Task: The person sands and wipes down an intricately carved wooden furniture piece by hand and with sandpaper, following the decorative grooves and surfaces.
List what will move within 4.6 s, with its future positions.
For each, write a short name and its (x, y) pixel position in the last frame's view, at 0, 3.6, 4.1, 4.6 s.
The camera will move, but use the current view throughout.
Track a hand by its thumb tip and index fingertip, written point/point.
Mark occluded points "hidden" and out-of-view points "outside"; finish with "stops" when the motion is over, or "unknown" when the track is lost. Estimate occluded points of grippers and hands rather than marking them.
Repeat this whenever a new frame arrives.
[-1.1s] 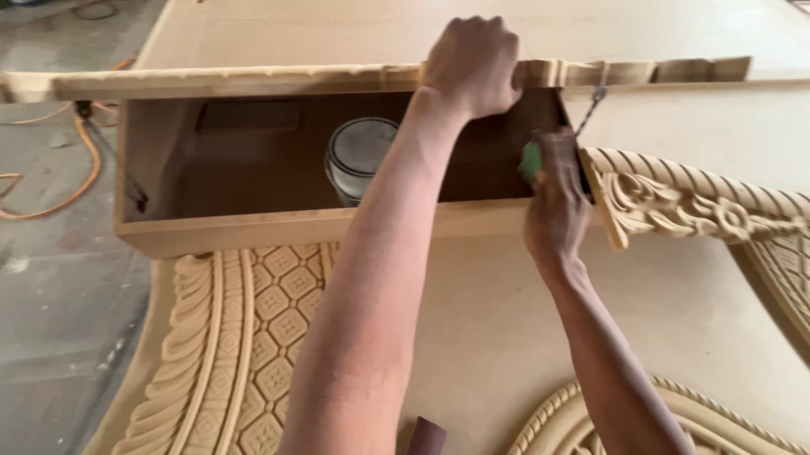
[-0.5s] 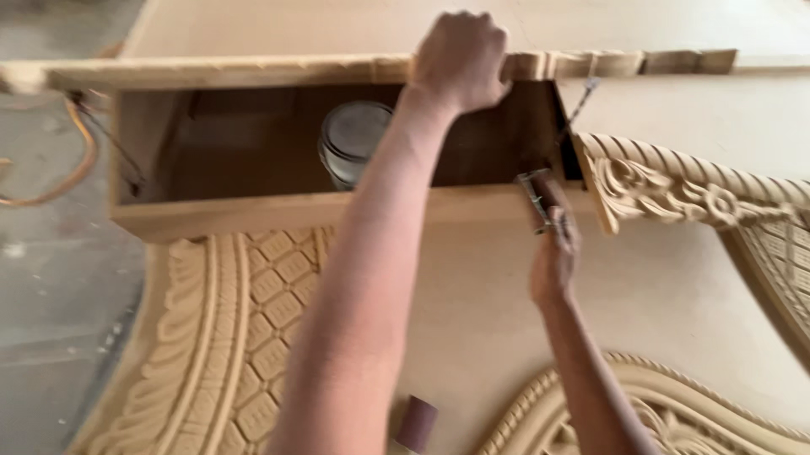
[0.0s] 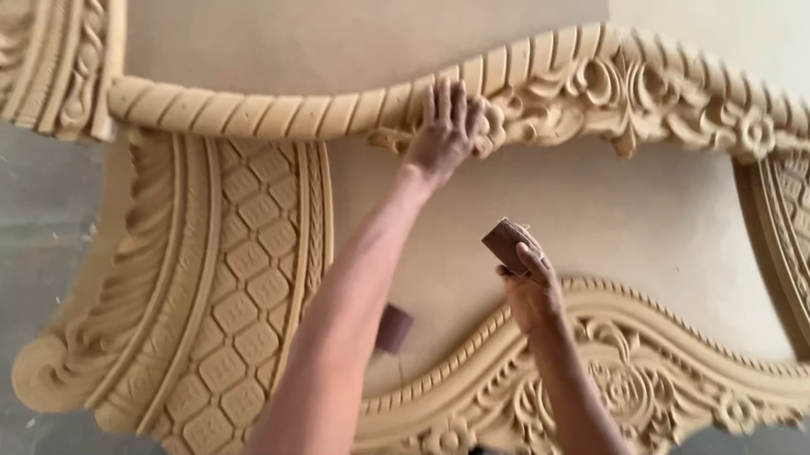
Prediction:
folded brown sandpaper: (509, 245) (463, 152) (465, 157) (465, 185)
carved wooden hinged lid: (380, 70) (293, 85) stops
left hand: (450, 136)/(486, 96) (484, 166)/(480, 159) (481, 167)/(479, 167) (455, 199)/(469, 187)
right hand: (530, 242)/(520, 223) (487, 94)/(485, 76) (491, 100)/(489, 85) (499, 79)/(509, 76)

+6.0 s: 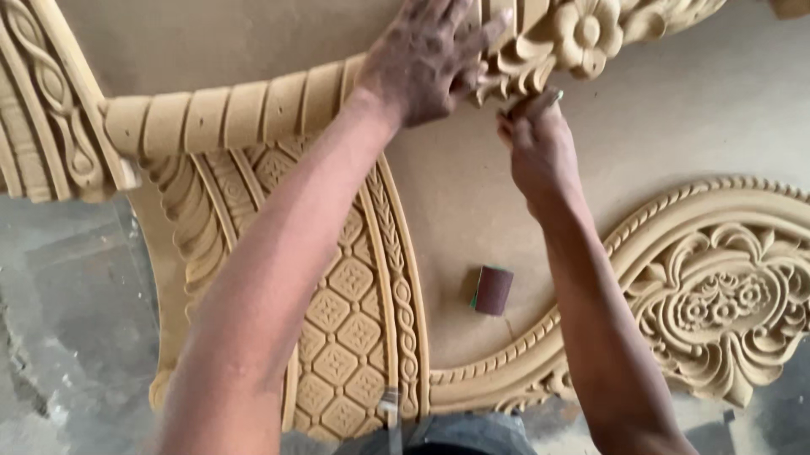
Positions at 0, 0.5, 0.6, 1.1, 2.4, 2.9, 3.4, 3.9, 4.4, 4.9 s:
folded brown sandpaper: (534, 106) (499, 109) (526, 128) (582, 146) (539, 79) (532, 80) (528, 79) (534, 104) (539, 124) (514, 110)
right hand: (520, 120)/(515, 91) (496, 146)/(499, 118) (522, 153)/(522, 124) (565, 158)/(585, 138) (588, 90)/(531, 82) (589, 80)/(545, 85) (604, 85)/(573, 72) (594, 75)/(573, 69) (531, 131)/(552, 114) (505, 126)/(506, 115)

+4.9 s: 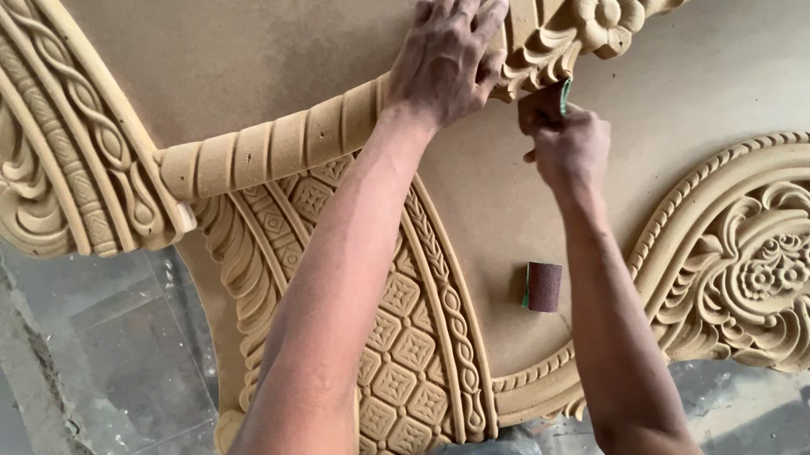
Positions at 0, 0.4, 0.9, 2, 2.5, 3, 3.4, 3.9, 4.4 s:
folded brown sandpaper: (545, 104) (553, 94) (538, 99) (588, 145) (634, 84) (561, 82) (544, 92) (544, 84) (543, 77)
left hand: (500, 52)/outside (505, 52)/outside (500, 57)/(497, 2) (506, 58)/(486, 22) (500, 56)/(479, 22) (496, 58)/(485, 24) (500, 46)/(490, 12) (496, 47)/(496, 6) (494, 50)/(480, 25)
right hand: (539, 120)/(537, 110) (552, 97)/(534, 97) (540, 97)/(532, 87) (606, 159)/(604, 124) (630, 95)/(646, 73) (599, 102)/(551, 91) (587, 88)/(545, 91) (587, 110)/(530, 131) (594, 87)/(567, 83)

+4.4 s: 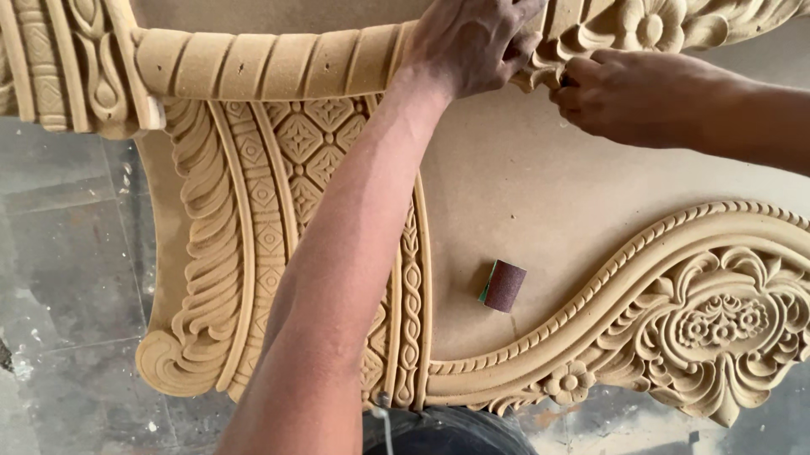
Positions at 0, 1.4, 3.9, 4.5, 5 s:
folded brown sandpaper: (566, 80) (544, 84) (528, 102) (596, 136) (544, 101)
left hand: (527, 36)/(521, 3) (521, 43)/(512, 35) (527, 47)/(515, 29) unknown
right hand: (611, 105)/(587, 93) (586, 116)/(572, 99) (516, 114)/(516, 122) (586, 140)/(592, 129) (547, 118)/(543, 84)

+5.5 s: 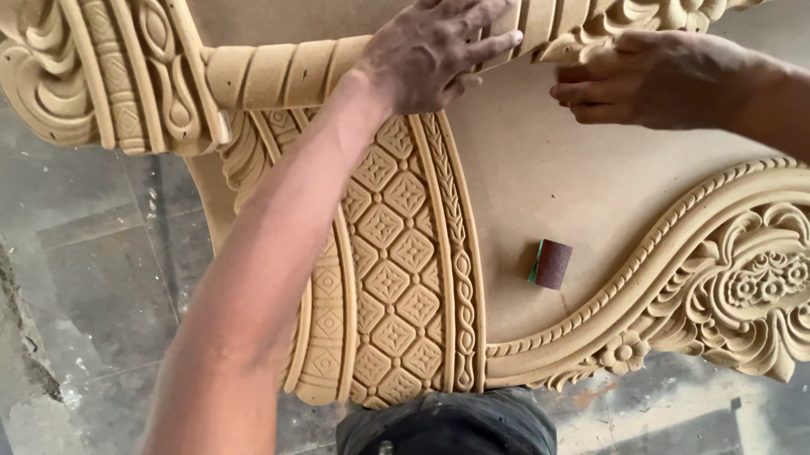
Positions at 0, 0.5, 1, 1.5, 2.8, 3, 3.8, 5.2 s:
folded brown sandpaper: (572, 72) (572, 60) (536, 60) (545, 62) (511, 80) (513, 71) (511, 77) (505, 100)
left hand: (481, 72)/(517, 31) (481, 72)/(506, 23) (475, 76)/(498, 20) (477, 78)/(498, 20) (480, 76)/(491, 13) (482, 76)/(495, 11) (480, 76)/(489, 19) (468, 42)/(486, 8)
right hand: (609, 92)/(566, 93) (617, 74)/(553, 63) (591, 72)/(529, 66) (594, 78)/(534, 69) (530, 97)/(529, 77) (525, 93)/(533, 75) (535, 93)/(550, 81) (498, 113)/(510, 88)

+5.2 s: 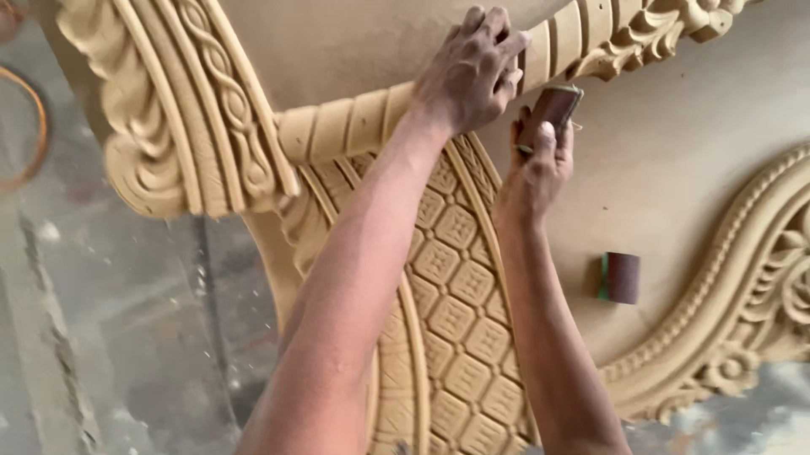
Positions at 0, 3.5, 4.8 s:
folded brown sandpaper: (551, 116) (420, 190) hidden
left hand: (507, 72)/(519, 41) (432, 140)/(450, 157) (347, 116)/(361, 121)
right hand: (546, 129)/(552, 106) (420, 193)/(425, 188) (354, 227)/(382, 230)

